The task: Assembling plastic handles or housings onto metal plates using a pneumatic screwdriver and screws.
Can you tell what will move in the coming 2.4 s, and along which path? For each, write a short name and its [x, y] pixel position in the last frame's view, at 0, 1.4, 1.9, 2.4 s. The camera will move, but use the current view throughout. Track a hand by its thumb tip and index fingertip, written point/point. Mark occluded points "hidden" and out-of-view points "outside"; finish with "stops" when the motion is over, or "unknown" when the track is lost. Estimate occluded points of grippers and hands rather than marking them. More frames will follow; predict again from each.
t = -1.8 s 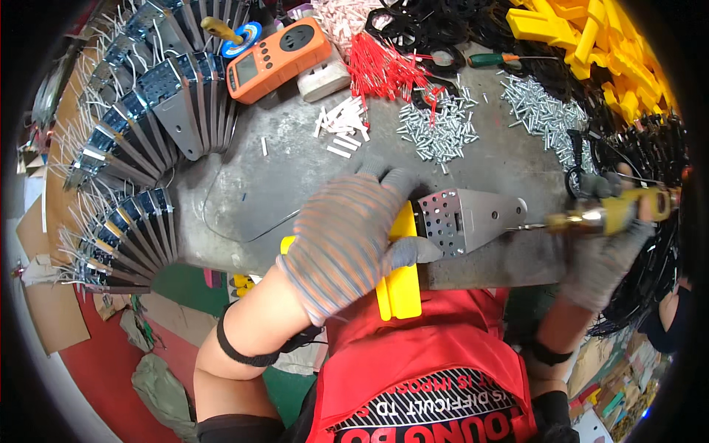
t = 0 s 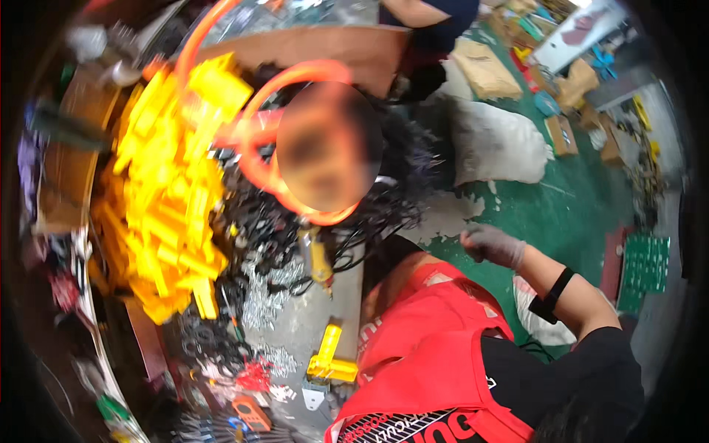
left hand: [308, 377]/[320, 374] [554, 122]/[548, 115] [607, 223]/[607, 218] [563, 353]/[564, 351]
right hand: [466, 241]/[464, 248] [624, 261]/[621, 259] [554, 382]/[548, 382] [471, 427]/[464, 426]

